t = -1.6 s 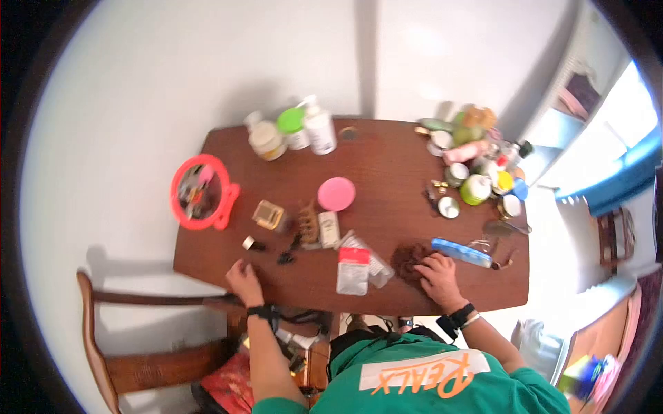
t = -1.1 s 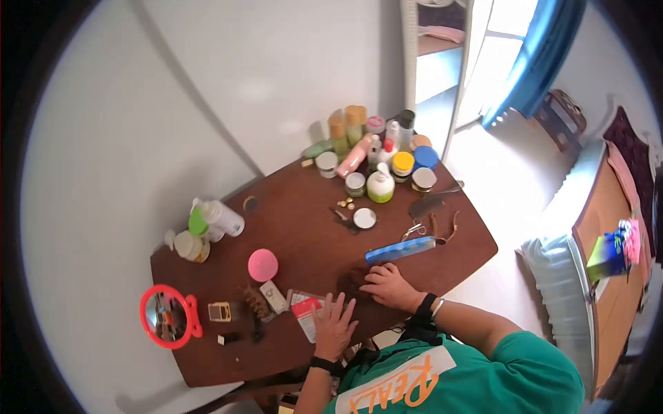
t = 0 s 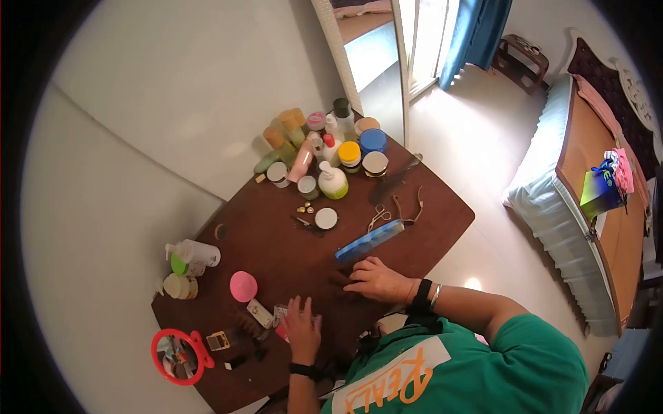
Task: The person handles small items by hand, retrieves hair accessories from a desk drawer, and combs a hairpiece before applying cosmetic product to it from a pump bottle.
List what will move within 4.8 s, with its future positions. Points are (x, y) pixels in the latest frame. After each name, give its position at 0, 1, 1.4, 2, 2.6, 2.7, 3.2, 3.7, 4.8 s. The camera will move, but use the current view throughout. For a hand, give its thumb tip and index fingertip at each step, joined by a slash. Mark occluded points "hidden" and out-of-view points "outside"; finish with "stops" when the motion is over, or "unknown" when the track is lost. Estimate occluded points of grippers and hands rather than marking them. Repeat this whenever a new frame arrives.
silver eyelash curler: (379, 215) (370, 219) (314, 230) (314, 234) (287, 227) (299, 229) (319, 237) (244, 266) (245, 282)
small dark-handled scissors: (306, 224) (306, 224) (306, 224) (306, 224) (306, 224) (306, 224) hidden hidden (244, 287)
left hand: (319, 318)/(310, 301) (362, 230)/(365, 223) (303, 231)/(308, 224) (304, 236)/(305, 232) (288, 237)/(287, 234) (298, 239)/(294, 234) (310, 244)/(307, 243) (244, 275)/(242, 275) (236, 282)/(232, 280)
right hand: (363, 293)/(347, 288) (416, 231)/(407, 226) stops

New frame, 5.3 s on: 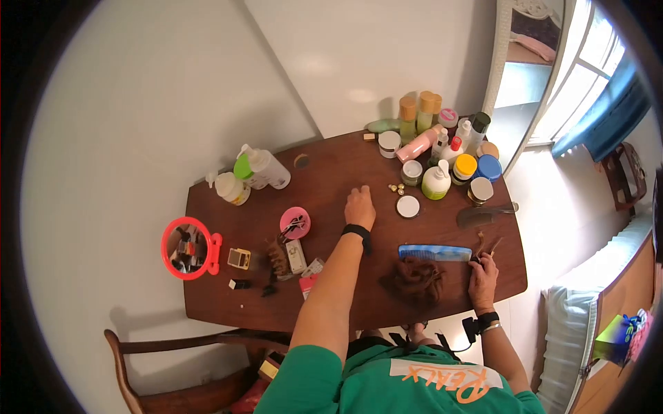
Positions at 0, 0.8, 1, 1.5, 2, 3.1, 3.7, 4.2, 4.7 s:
thin dark hair clip: (343, 205) (297, 218) hidden hidden hidden hidden hidden hidden hidden
small gold bead ornaments: (397, 188) (397, 188) (397, 188) (381, 192) (364, 196) (371, 193) (364, 224) (355, 255) (326, 320)
left hand: (367, 200)/(366, 191) (297, 224)/(297, 214) (362, 205)/(366, 193) (393, 196)/(399, 190) (365, 195)/(366, 184) (370, 193)/(375, 188) (393, 196)/(385, 190) (359, 243)/(364, 235) (323, 301)/(334, 305)
right hand: (475, 270)/(473, 263) (476, 271)/(474, 263) (476, 271)/(474, 263) (477, 272)/(475, 263) (477, 272)/(475, 263) (477, 271)/(475, 263) (477, 272)/(474, 263) (477, 273)/(475, 264) (491, 307)/(491, 303)

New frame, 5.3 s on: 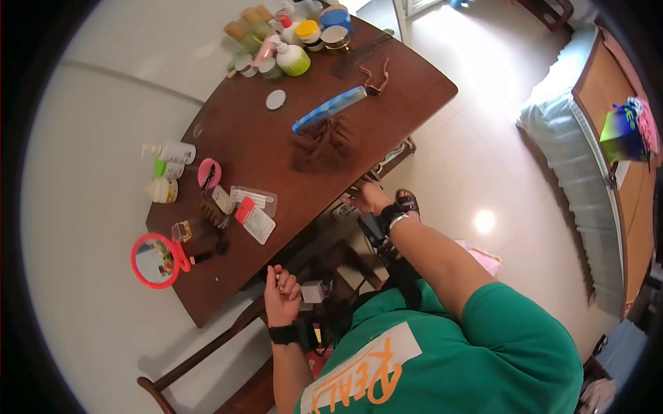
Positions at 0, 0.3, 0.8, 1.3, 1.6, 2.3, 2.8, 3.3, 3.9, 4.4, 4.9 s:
small gold bead ornaments: (281, 287) (281, 292) (286, 309) (291, 310) (292, 300) (296, 291) (300, 287) (300, 298) (304, 293) (304, 294) (315, 284)
clear plastic bag: hidden hidden hidden hidden hidden (357, 192) (357, 192) (342, 201) (331, 215) (329, 220) (325, 232)
small clear plastic packet: hidden hidden hidden hidden hidden (384, 174) (384, 174) (384, 174) (376, 201) hidden hidden
left hand: (267, 266)/(277, 269) (268, 272)/(277, 274) (275, 291)/(283, 292) (281, 292)/(288, 293) (282, 282)/(290, 284) (287, 272)/(296, 272) (292, 268)/(301, 266) (291, 280)/(299, 279) (297, 274)/(305, 272) (297, 277)/(306, 275) (310, 265)/(318, 263)
right hand: (352, 182)/(350, 171) (351, 176)/(347, 168) (348, 179)/(354, 170) (353, 186)/(357, 185) (360, 193)/(360, 192) (371, 205)/(372, 202) (371, 202)/(378, 188) (340, 210)/(342, 194) (344, 234)/(337, 221) (345, 205)/(341, 195) (351, 222)/(336, 209)

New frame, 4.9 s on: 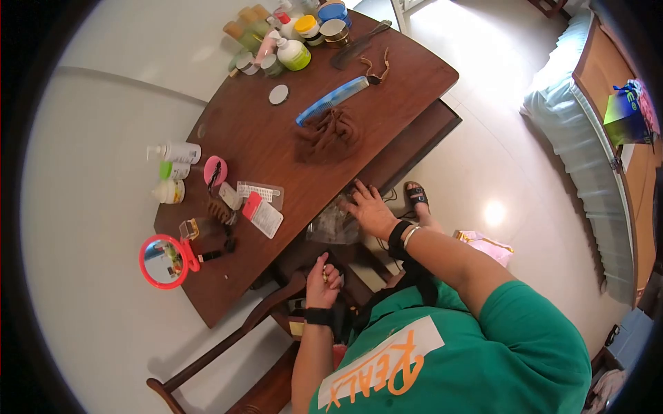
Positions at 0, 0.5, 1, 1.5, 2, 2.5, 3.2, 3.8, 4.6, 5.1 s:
gold floral hairpin: hidden (352, 195) (351, 195) (349, 196) (346, 198) (346, 200) (348, 201) (351, 197) (362, 187) (371, 180)
left hand: (319, 257)/(328, 255) (339, 235)/(346, 237) (341, 239)/(343, 241) (351, 236)/(355, 239) (349, 237)/(353, 240) (342, 239)/(345, 239) unknown
right hand: (360, 212)/(344, 200) (377, 189)/(369, 182) (376, 179)/(370, 176) (363, 198)/(360, 172) (361, 206)/(364, 195) (362, 201)/(358, 197) (365, 201)/(359, 197) (359, 196)/(357, 187) (374, 175)/(369, 168) (383, 174)/(376, 170)

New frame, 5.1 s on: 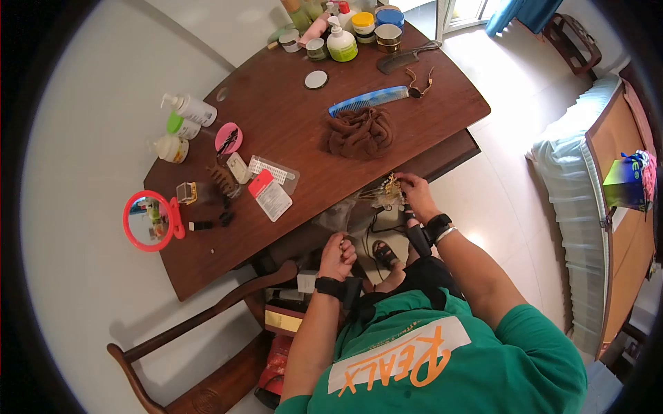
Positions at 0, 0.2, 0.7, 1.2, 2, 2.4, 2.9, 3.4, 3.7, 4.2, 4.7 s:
gold floral hairpin: (387, 186) (389, 184) (394, 179) (392, 180) (375, 187) (377, 187) (375, 188) (374, 187) (371, 189) (375, 191) (380, 189)
left hand: (342, 234)/(345, 234) (342, 234)/(345, 234) (342, 233)/(345, 234) (332, 235)/(335, 235) (362, 199)/(367, 200) (366, 199)/(371, 192) (362, 203)/(368, 200) (360, 201)/(364, 201) (362, 201)/(366, 202) (366, 203)/(371, 201) (366, 203)/(373, 201)
right hand: (401, 184)/(394, 178) (403, 181)/(396, 175) (408, 174)/(399, 170) (406, 174)/(398, 169) (390, 187)/(385, 176) (390, 184)/(384, 176) (384, 176)/(380, 178) (393, 181)/(388, 173) (386, 197)/(383, 189) (397, 181)/(393, 180) (404, 180)/(397, 174)

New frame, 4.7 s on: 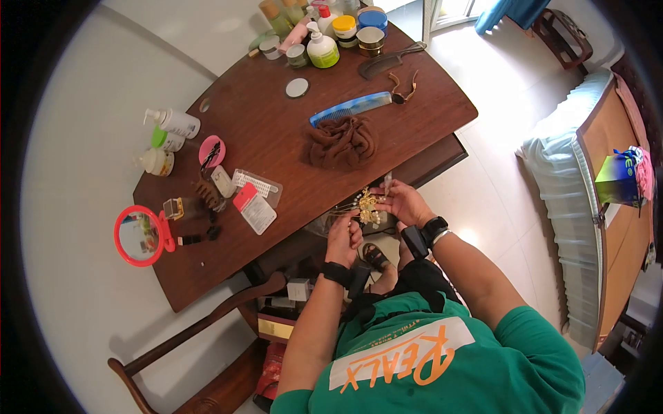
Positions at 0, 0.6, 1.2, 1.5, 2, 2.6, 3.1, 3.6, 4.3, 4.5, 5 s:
small clear plastic packet: (387, 182) (384, 186) (394, 182) (393, 181) (390, 198) (407, 209) (446, 190) (451, 175) (435, 187) (432, 202) hidden
gold floral hairpin: (364, 200) (366, 200) (375, 200) (375, 197) (379, 216) (390, 226) (427, 213) (427, 195) (415, 211) (410, 215) (434, 206)
gold floral hairpin: (367, 214) (370, 218) (376, 226) (377, 223) (379, 230) (389, 240) (420, 232) (397, 229) (397, 221) (404, 230) (440, 216)
left hand: (350, 214)/(357, 211) (357, 211)/(359, 214) (368, 219)/(371, 222) (367, 215)/(371, 219) (368, 224)/(372, 227) (374, 232)/(381, 224) (405, 233)/(415, 226) (379, 238)/(387, 228) (375, 236)/(386, 221) (384, 233)/(396, 220) (348, 238)/(348, 236)
right hand: (388, 189)/(381, 183) (375, 199)/(373, 187) (381, 192)/(380, 183) (381, 190)/(380, 182) (386, 212)/(381, 201) (400, 222)/(391, 215) (436, 200)/(428, 197) (439, 185)/(430, 181) (424, 199)/(414, 195) (419, 218)/(411, 214) (443, 203)/(438, 202)

